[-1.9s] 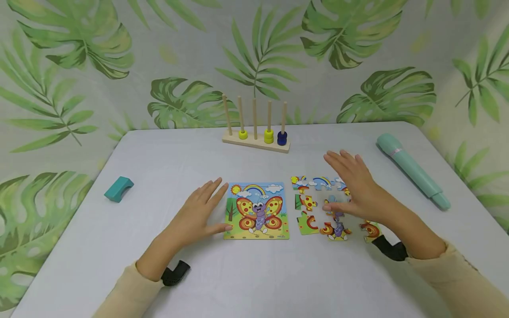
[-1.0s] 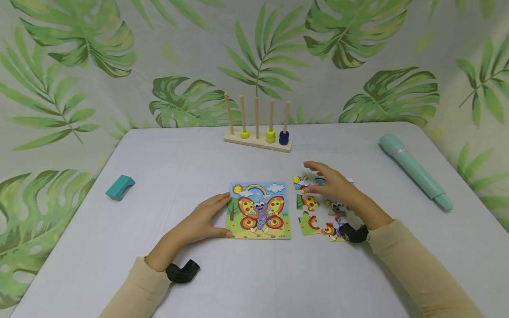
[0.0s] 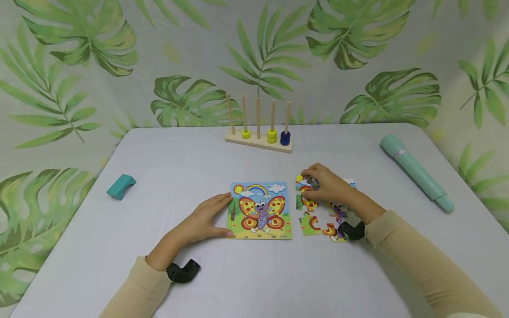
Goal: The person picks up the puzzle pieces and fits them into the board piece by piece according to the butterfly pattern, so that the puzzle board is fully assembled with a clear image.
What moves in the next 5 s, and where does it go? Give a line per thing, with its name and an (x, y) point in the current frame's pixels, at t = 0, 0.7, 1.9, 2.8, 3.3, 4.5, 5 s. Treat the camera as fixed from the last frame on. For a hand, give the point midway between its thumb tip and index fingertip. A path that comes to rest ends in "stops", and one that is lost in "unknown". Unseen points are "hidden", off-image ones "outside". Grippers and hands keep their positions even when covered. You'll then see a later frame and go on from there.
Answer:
sun puzzle piece: (304, 183) (261, 175) (241, 191) stops
right hand: (303, 184) (263, 179) (248, 193) (247, 191) (279, 170) (319, 182) (318, 175)

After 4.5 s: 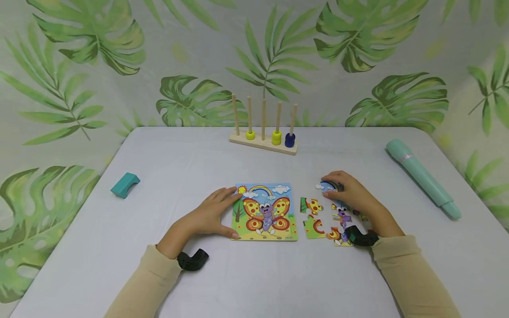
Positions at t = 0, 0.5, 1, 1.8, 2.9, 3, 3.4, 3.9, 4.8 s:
rainbow puzzle piece: (327, 185) (327, 179) (290, 179) (260, 192) stops
right hand: (324, 185) (324, 178) (287, 179) (260, 194) (261, 193) (263, 193) (266, 194) (266, 192) (346, 175)

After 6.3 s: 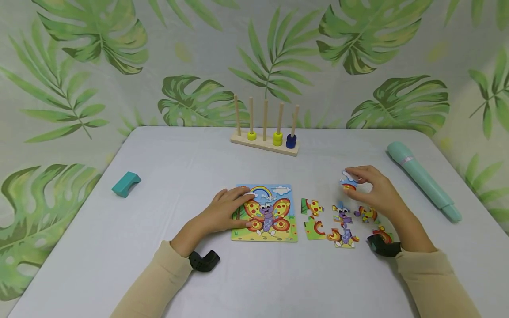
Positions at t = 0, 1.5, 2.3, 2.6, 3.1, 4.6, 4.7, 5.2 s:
cloud and wingtip puzzle piece: (349, 180) (280, 193) stops
left hand: (257, 209) (271, 209) (274, 209) (274, 209) (270, 206) unknown
right hand: (345, 180) (277, 196) (279, 196) (280, 196) (280, 196) (316, 197) (316, 200) (314, 207)

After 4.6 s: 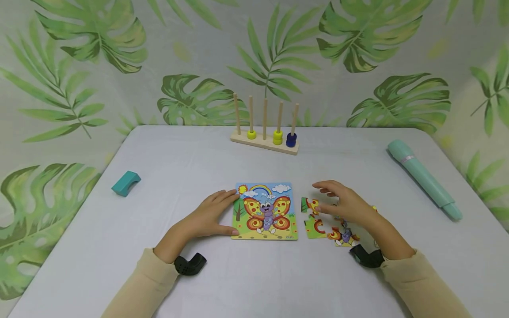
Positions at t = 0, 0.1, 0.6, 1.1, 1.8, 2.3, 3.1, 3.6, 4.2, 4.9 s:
tree and wing puzzle piece: (311, 206) (311, 206) (312, 206) (306, 196) (248, 206) (245, 208) (246, 208) stops
right hand: (316, 196) (316, 199) (314, 206) (309, 197) (256, 207) (252, 208) (253, 207) (253, 207) (295, 194) (344, 206)

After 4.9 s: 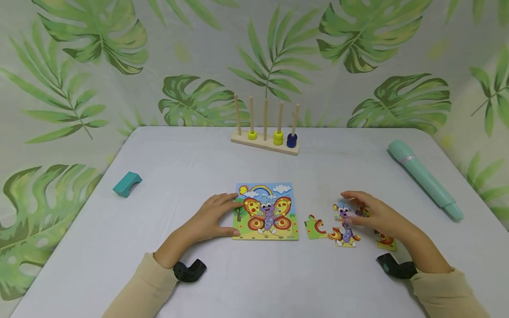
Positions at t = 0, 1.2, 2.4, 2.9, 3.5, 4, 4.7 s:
butterfly face puzzle piece: (344, 211) (316, 196) (267, 208) stops
left hand: (246, 218) (246, 218) (252, 215) (256, 222) stops
right hand: (345, 206) (318, 194) (268, 205) stops

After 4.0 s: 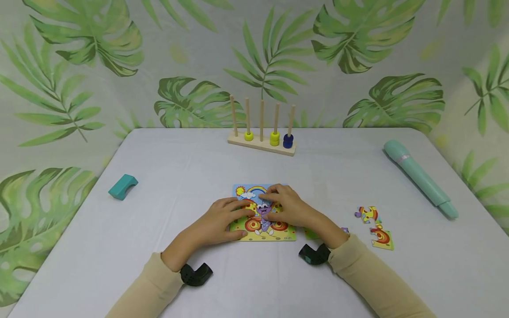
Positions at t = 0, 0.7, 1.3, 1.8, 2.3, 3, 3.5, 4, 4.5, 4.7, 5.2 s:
yellow wing puzzle piece: (367, 214) (367, 214) (367, 214) (367, 214) (367, 214) (368, 212) (364, 202) (306, 199) (281, 209) stops
right hand: (264, 205) (266, 206) (266, 205) (307, 189) (360, 202) (362, 212) (357, 201) (303, 200) (275, 210) stops

